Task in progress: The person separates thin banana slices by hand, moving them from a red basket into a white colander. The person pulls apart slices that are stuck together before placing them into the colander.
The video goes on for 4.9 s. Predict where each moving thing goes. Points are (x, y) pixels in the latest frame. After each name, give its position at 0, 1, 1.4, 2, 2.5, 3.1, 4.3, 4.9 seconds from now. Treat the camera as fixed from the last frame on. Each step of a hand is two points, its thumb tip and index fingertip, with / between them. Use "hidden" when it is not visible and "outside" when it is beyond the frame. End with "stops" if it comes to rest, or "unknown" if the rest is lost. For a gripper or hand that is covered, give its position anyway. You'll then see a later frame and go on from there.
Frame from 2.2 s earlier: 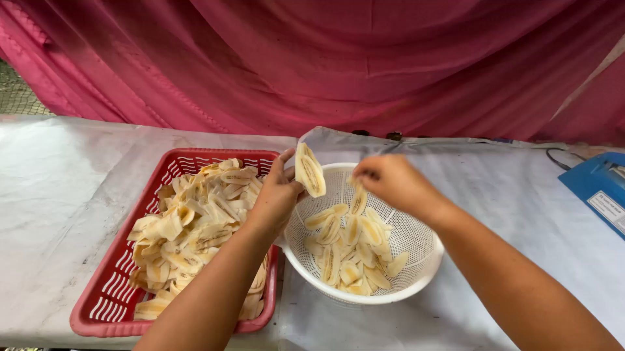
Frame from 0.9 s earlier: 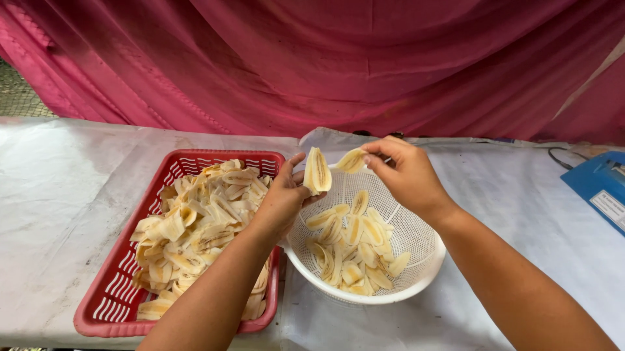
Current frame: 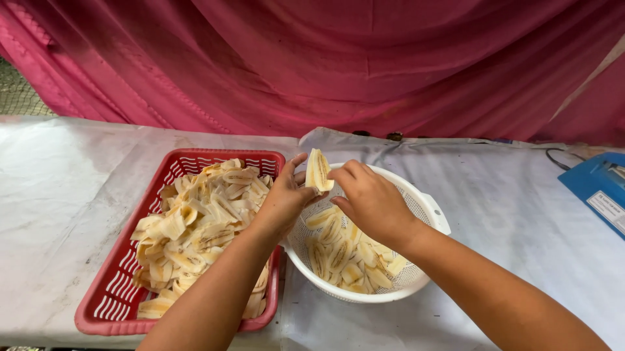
small stack of banana slices: (317, 172) (326, 185) (330, 176) (339, 177) (350, 197) (340, 195) stops
left hand: (315, 190)/(306, 155) (319, 188)/(322, 173) (314, 191)/(323, 164) (322, 193)/(319, 164) (338, 194)/(336, 177) (331, 205)/(330, 171) (333, 206)/(331, 174) (337, 209)/(332, 174)
right hand: (334, 203)/(332, 179) (378, 218)/(371, 206) (330, 205)/(330, 196) (370, 160)/(364, 157) (367, 182)/(360, 179) (354, 190)/(345, 184) (346, 213)/(344, 200) (345, 208)/(345, 206)

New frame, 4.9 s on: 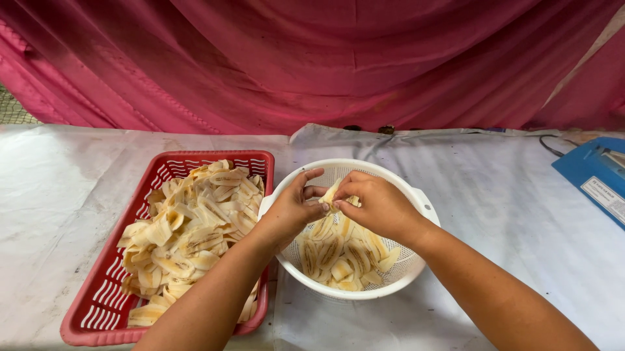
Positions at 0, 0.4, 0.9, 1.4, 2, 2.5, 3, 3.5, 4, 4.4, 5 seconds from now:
small stack of banana slices: (331, 196) (337, 196) (333, 189) (322, 186) (327, 194) (322, 191) (332, 202) (337, 191) (338, 190) (358, 179) (348, 189)
thin banana slice: hidden hidden (372, 167) (361, 221) hidden hidden hidden hidden hidden hidden hidden
left hand: (329, 207)/(323, 171) (330, 210)/(327, 171) (323, 201)/(320, 166) (315, 195)/(313, 165) (328, 202)/(324, 172) (314, 200)/(319, 173) (329, 211)/(330, 181) (330, 195)/(328, 188) (326, 191)/(330, 191) (309, 182)/(311, 177) (329, 195)/(329, 172)
right hand: (336, 205)/(336, 203) (349, 184)/(346, 180) (393, 163)/(390, 159) (370, 203)/(368, 198) (340, 196)/(336, 188) (386, 181)/(377, 174) (343, 199)/(338, 197) (342, 189)/(338, 189) (349, 191)/(344, 190) (369, 175)/(364, 173) (363, 182)/(358, 181)

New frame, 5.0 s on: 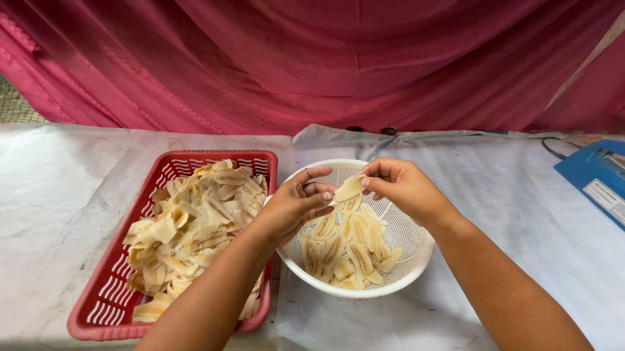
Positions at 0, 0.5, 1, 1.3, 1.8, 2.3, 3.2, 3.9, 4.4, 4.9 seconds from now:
large clump of banana slices: hidden hidden hidden hidden hidden hidden (216, 211) (208, 173) (161, 174) (179, 187)
left hand: (330, 195)/(330, 173) (324, 196)/(325, 173) (310, 198)/(311, 173) (313, 196)/(318, 175) (301, 207)/(303, 186) (221, 149)/(220, 142) (239, 228)/(237, 213) (193, 145)/(207, 148) (138, 142)/(157, 138) (169, 154)/(182, 154)
right hand: (363, 182)/(358, 181) (376, 172)/(370, 171) (362, 200)/(355, 193) (369, 197)/(362, 192) (361, 186)/(357, 178) (384, 163)/(379, 157) (382, 163)/(378, 159) (370, 177)/(365, 171) (367, 184)/(360, 178) (358, 200)/(347, 193)

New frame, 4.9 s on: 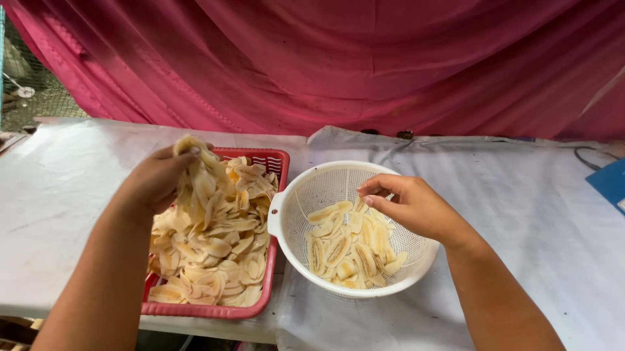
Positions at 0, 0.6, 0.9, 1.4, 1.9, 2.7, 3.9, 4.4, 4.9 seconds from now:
large clump of banana slices: (201, 179) (157, 157) (171, 170) (166, 161) (206, 148) (335, 190) (335, 192) (340, 200) (318, 188)
left hand: (194, 149)/(206, 149) (123, 120)/(143, 123) (131, 130)/(153, 135) (127, 125)/(156, 127) (162, 114)/(196, 111) (310, 179)/(325, 166) (339, 197)/(350, 192) (346, 199)/(352, 193) (319, 173)/(329, 176)
right hand: (368, 199)/(358, 193) (370, 200)/(361, 193) (368, 201)/(358, 194) (365, 201)/(356, 197) (356, 205)/(346, 189) (357, 191)/(354, 169) (363, 203)/(349, 184) (364, 191)/(354, 179) (393, 173)/(381, 165)

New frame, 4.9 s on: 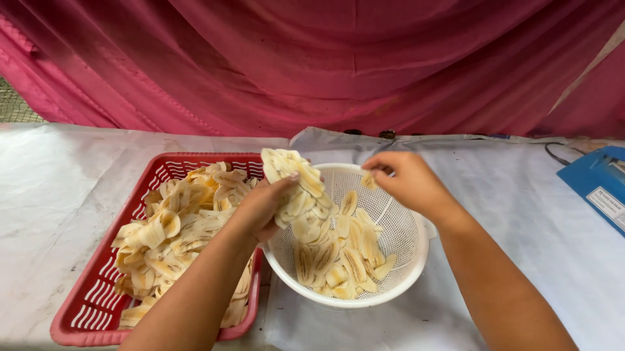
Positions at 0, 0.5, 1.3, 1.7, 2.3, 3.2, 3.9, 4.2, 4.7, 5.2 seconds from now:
large clump of banana slices: (298, 193) (302, 194) (313, 204) (312, 204) (318, 203) (316, 209) (308, 202) (314, 205) (318, 207) (300, 196)
left hand: (298, 178)/(309, 181) (301, 186)/(313, 189) (318, 203)/(324, 196) (318, 198)/(324, 190) (327, 209)/(329, 195) (329, 208)/(331, 200) (310, 199)/(313, 192) (325, 213)/(327, 196) (326, 216)/(328, 198) (312, 195)/(314, 188)
right hand: (374, 176)/(363, 168) (344, 196)/(338, 182) (342, 204)/(329, 199) (343, 217)/(327, 202) (347, 193)/(338, 184) (359, 180)/(348, 173) (341, 208)/(332, 194) (340, 213)/(323, 199) (346, 192)/(337, 180) (352, 188)/(348, 185)

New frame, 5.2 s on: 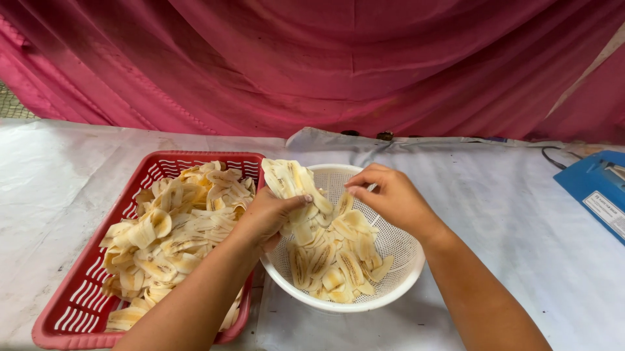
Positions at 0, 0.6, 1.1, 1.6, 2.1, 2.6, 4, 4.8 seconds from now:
large clump of banana slices: (296, 197) (300, 200) (303, 200) (300, 201) (290, 194) (311, 204) (311, 206) (312, 211)
thin banana slice: hidden hidden hidden (332, 184) (360, 213) hidden hidden hidden
thin banana slice: hidden hidden hidden hidden hidden (344, 197) (349, 176) (324, 209)
left hand: (308, 196)/(310, 189) (313, 199)/(319, 191) (313, 198)/(315, 197) (314, 200)/(318, 189) (299, 186)/(301, 181) (315, 210)/(318, 198) (324, 206)/(325, 196) (325, 209)/(327, 202)
right hand: (349, 190)/(345, 187) (359, 180)/(354, 177) (338, 216)/(335, 204) (351, 198)/(347, 192) (377, 184)/(375, 179) (356, 195)/(347, 197) (365, 181)/(358, 185) (342, 222)/(319, 204)

